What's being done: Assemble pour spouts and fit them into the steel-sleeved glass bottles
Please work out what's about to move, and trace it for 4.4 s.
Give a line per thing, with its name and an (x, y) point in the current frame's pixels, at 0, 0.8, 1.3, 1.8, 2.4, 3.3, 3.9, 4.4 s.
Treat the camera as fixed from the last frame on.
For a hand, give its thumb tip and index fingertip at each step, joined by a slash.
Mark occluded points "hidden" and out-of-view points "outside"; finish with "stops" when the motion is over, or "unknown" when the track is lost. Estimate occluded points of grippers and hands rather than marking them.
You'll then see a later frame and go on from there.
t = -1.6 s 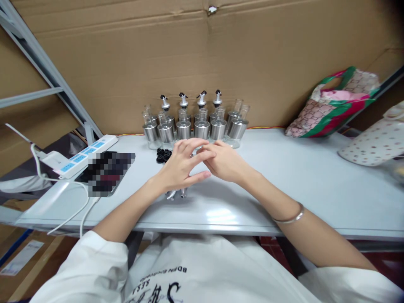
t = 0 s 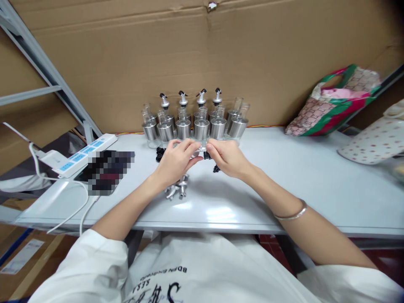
silver pour spout body: (198, 151) (188, 148) (188, 147) (188, 148) stops
small black spout cap: hidden (201, 153) (215, 161) (225, 166) (220, 168) stops
left hand: (202, 157)/(200, 148) (183, 147)/(193, 148) (183, 150)/(193, 148) (183, 151)/(194, 149) stops
right hand: (205, 145)/(214, 156) (199, 155)/(203, 156) (209, 158)/(218, 158) (231, 168)/(224, 168) (227, 172)/(218, 166) (220, 176)/(212, 169) (218, 175)/(212, 173) (220, 178)/(214, 166)

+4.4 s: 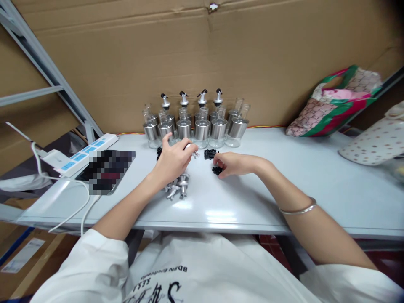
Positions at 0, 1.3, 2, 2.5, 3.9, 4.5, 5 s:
silver pour spout body: (191, 150) (193, 151) (196, 153) (192, 157) (205, 147) (196, 148) (203, 150)
black ribbed rubber stopper: hidden hidden hidden hidden (198, 146) (189, 147) (197, 149)
left hand: (186, 152)/(195, 152) (189, 153)/(196, 148) (201, 158)/(200, 141) (185, 156)/(197, 145) (193, 152)/(198, 143) (189, 148)/(190, 148) (195, 140)/(186, 158)
right hand: (221, 178)/(215, 167) (211, 168)/(209, 166) (202, 151)/(201, 154) (193, 161)/(199, 167) (204, 148)/(214, 158) (196, 151)/(202, 161) (206, 155)/(205, 153)

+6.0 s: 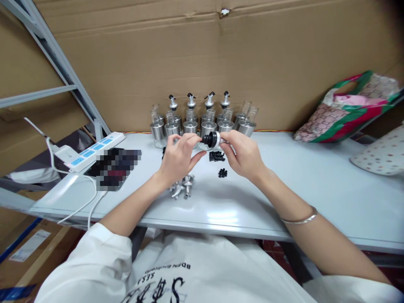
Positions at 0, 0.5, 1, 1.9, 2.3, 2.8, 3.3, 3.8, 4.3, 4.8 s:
silver pour spout body: (217, 139) (214, 144) (213, 146) (204, 148) (203, 148) (204, 145) (205, 147) (201, 149) (196, 159) (196, 170)
black ribbed rubber stopper: (209, 140) (206, 144) (205, 146) (197, 148) (196, 148) (191, 141) (171, 143) (172, 148) stops
left hand: (206, 149)/(200, 141) (202, 150)/(199, 143) (200, 151)/(201, 143) (191, 152)/(193, 148) (191, 150)/(194, 148) (185, 136)/(183, 148) (172, 137)/(166, 148) (172, 146)/(168, 150) stops
right hand: (222, 144)/(214, 141) (218, 148)/(212, 148) (216, 150)/(211, 150) (211, 150)/(208, 148) (210, 149)/(208, 149) (217, 147)/(205, 145) (214, 148)/(206, 145) (209, 152)/(204, 149) (200, 165)/(203, 163) (199, 177)/(202, 171)

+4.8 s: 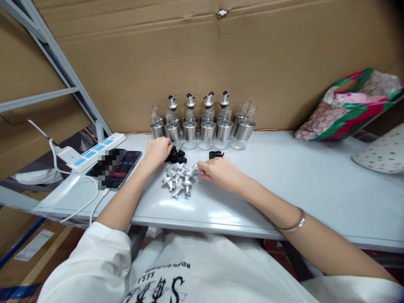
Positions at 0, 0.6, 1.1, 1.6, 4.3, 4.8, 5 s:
steel-sleeved glass bottle: (223, 118) (223, 118) (223, 118) (223, 118) hidden (214, 176) (210, 176)
silver pour spout with black lever: (225, 99) (225, 99) (225, 99) (225, 99) hidden (226, 126) (216, 135)
left hand: (170, 145)/(170, 148) (165, 145)/(169, 145) (178, 148)/(185, 150) (183, 193)/(199, 164) (184, 145)/(186, 146) (233, 190)/(220, 163) (228, 183)/(216, 167)

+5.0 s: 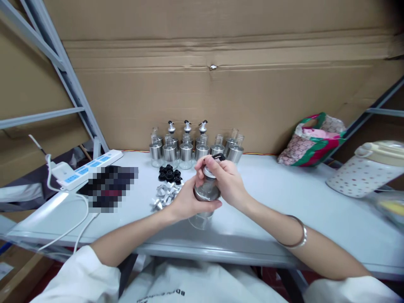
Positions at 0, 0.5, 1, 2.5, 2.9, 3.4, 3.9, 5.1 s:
steel-sleeved glass bottle: (206, 198) (204, 199) (204, 214) (208, 211) (211, 210) (215, 212) (232, 159) (215, 143)
silver pour spout with black lever: (212, 166) (209, 174) (208, 169) (212, 174) (231, 152) (232, 185) (264, 126) (227, 143)
left hand: (222, 205)/(210, 188) (220, 207)/(213, 177) (214, 221)/(218, 210) (219, 228)/(221, 213) (222, 230)/(223, 207) (225, 236)/(226, 213) (228, 210)/(223, 198) (232, 222)/(226, 217)
right hand: (204, 157)/(199, 172) (194, 172)/(204, 185) (199, 161)/(199, 178) (202, 158)/(199, 179) (215, 160)/(222, 169) (220, 196)/(224, 197) (242, 136)/(246, 140) (221, 146)/(219, 141)

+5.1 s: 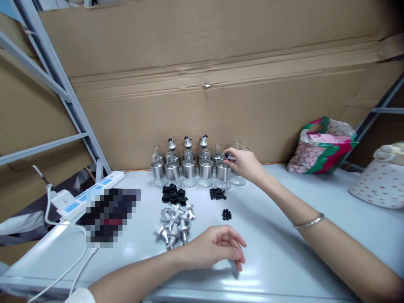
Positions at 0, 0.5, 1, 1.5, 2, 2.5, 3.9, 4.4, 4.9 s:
silver pour spout with black lever: (231, 158) (228, 158) (242, 150) (228, 159) (240, 148) (245, 151) (222, 211) (221, 218) (220, 219)
left hand: (251, 257)/(243, 248) (250, 255)/(243, 247) (249, 255)/(243, 249) (252, 260)/(244, 252) (253, 260)/(245, 253) (253, 262)/(245, 253) (225, 213)/(245, 248) (239, 236)/(242, 246) (238, 237)/(243, 246)
right hand: (225, 160)/(223, 155) (224, 161)/(222, 153) (236, 151)/(234, 152) (224, 165)/(222, 151) (236, 151)/(230, 145) (242, 154)/(238, 148) (212, 208)/(216, 210) (212, 218)/(214, 209) (219, 226)/(224, 213)

